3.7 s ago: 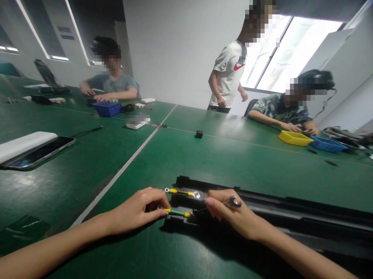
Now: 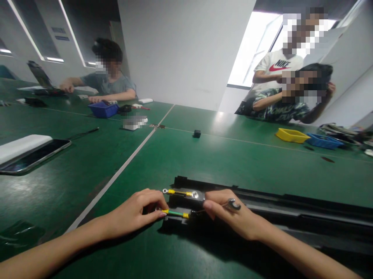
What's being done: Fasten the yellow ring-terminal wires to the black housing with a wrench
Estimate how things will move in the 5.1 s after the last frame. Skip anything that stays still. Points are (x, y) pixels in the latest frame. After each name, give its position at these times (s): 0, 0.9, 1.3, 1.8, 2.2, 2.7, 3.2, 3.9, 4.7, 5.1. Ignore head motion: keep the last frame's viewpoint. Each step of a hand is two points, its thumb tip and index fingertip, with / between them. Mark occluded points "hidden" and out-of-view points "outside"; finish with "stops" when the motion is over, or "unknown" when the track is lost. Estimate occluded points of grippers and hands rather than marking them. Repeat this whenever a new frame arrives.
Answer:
right hand: (203, 204)/(216, 224) (202, 205)/(215, 224) (205, 204)/(219, 226) (207, 194)/(217, 216) (204, 198)/(215, 219) (202, 201)/(215, 222) (203, 203)/(216, 223) (203, 202)/(216, 223) (206, 203)/(218, 224) (209, 192)/(218, 215)

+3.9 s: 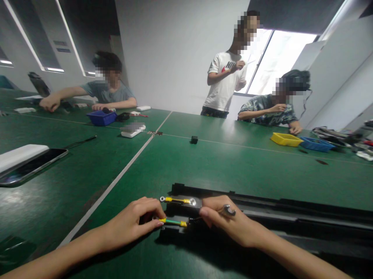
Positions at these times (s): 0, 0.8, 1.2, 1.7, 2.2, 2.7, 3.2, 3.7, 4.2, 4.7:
right hand: (198, 207)/(212, 228) (202, 208)/(214, 228) (204, 197)/(214, 220) (199, 201)/(210, 222) (199, 206)/(211, 227) (199, 206)/(211, 228) (203, 200)/(213, 223) (199, 205)/(211, 224) (198, 207)/(211, 228) (199, 208)/(212, 228)

